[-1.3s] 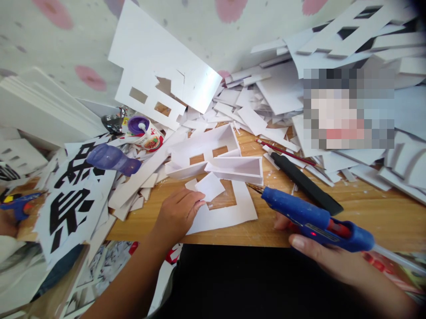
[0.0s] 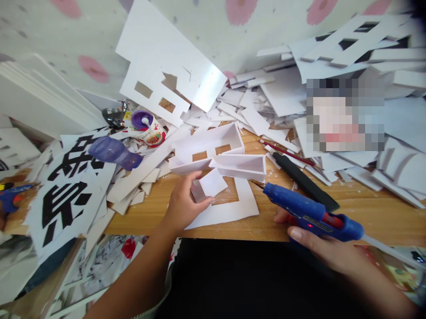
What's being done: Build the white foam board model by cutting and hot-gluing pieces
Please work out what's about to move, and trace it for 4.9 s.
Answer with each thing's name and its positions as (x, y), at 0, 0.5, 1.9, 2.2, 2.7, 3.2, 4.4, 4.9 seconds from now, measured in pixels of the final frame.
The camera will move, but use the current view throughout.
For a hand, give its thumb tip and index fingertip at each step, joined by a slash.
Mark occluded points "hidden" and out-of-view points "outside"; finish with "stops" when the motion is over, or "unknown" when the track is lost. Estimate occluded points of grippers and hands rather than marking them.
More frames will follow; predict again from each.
blue hot glue gun: (311, 214) (309, 211) (296, 209) (282, 203) (223, 181) stops
left hand: (210, 197)/(200, 174) (208, 195)/(203, 181) (199, 202)/(200, 186) (192, 192)/(197, 182) (192, 187)/(202, 183) (197, 188)/(207, 185) stops
right hand: (287, 230)/(276, 220) (287, 228)/(276, 218) (281, 224)/(273, 215) (253, 215)/(255, 196) (200, 196)/(216, 187) (205, 193)/(217, 187) stops

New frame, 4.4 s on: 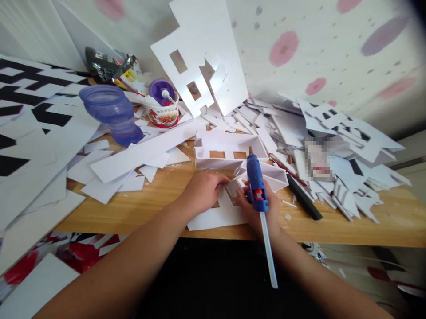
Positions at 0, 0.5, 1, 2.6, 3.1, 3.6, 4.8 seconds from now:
blue hot glue gun: (256, 183) (257, 184) (263, 190) hidden hidden (394, 212) (394, 212)
black utility knife: (304, 197) (304, 197) (304, 197) (304, 197) (304, 197) (304, 197) (272, 183)
left hand: (222, 184)/(232, 183) (223, 184)/(233, 184) (221, 180)/(233, 180) (237, 191)/(237, 169) (236, 189)/(233, 173) (234, 192)/(247, 176) (221, 187)/(244, 184)

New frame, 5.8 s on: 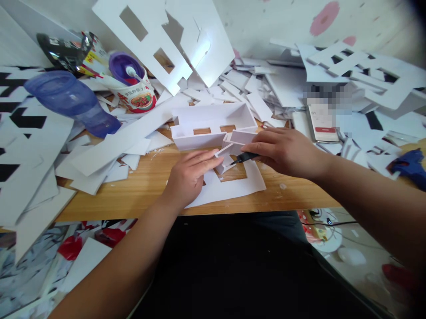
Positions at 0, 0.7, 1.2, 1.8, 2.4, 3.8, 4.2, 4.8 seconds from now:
black utility knife: (256, 155) (255, 156) (255, 155) (254, 158) (258, 165) (249, 168) (250, 167) (253, 166)
right hand: (252, 156)/(242, 150) (252, 155)/(242, 150) (250, 155)/(241, 149) (256, 154)/(243, 154) (255, 168)/(247, 160) (250, 168)/(240, 164) (250, 167)/(240, 162) (253, 167)/(241, 160)

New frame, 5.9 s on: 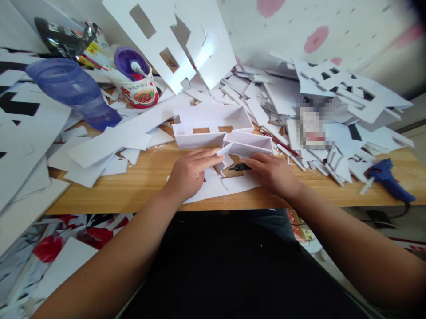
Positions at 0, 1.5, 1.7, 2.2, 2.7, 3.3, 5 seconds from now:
black utility knife: (251, 167) (248, 166) (248, 167) (262, 169) (272, 175) (294, 175) hidden
thin white foam offcut: hidden hidden hidden hidden hidden (253, 170) (65, 179)
left hand: (198, 166)/(225, 158) (197, 167)/(225, 158) (197, 167)/(225, 158) (199, 165)/(222, 153) (221, 182)/(225, 177) (266, 166)/(257, 174) (66, 178)/(72, 168)
right hand: (249, 167)/(239, 160) (247, 168)/(238, 161) (246, 167)/(237, 162) (261, 170)/(250, 162) (277, 178)/(263, 167) (295, 174)/(287, 162) unknown

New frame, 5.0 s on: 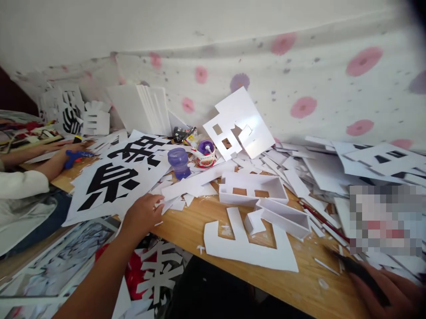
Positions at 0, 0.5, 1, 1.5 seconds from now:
long white foam board strip: (198, 179) (196, 178) (227, 209) (283, 266)
thin white foam offcut: (160, 204) (157, 226) stops
left hand: (162, 204)/(164, 198) (173, 193)/(174, 180) unknown

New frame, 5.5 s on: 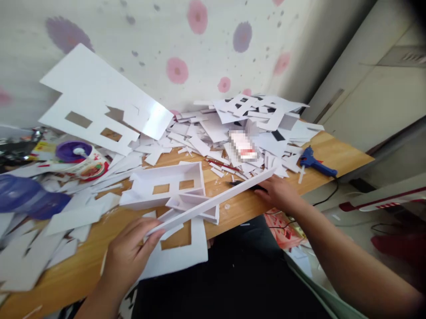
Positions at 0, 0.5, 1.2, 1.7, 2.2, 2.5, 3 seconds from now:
black utility knife: (258, 187) (313, 184) (220, 285) (217, 265) (193, 256) (193, 259) (191, 268)
long white foam board strip: (213, 202) (223, 197) (206, 209) (202, 210) (206, 207) stops
right hand: (259, 189)/(253, 183) (315, 180)/(310, 164) (214, 274)/(212, 251) (199, 256)/(204, 250) (184, 248)/(193, 249) (183, 249)/(193, 249) (177, 257)/(190, 255)

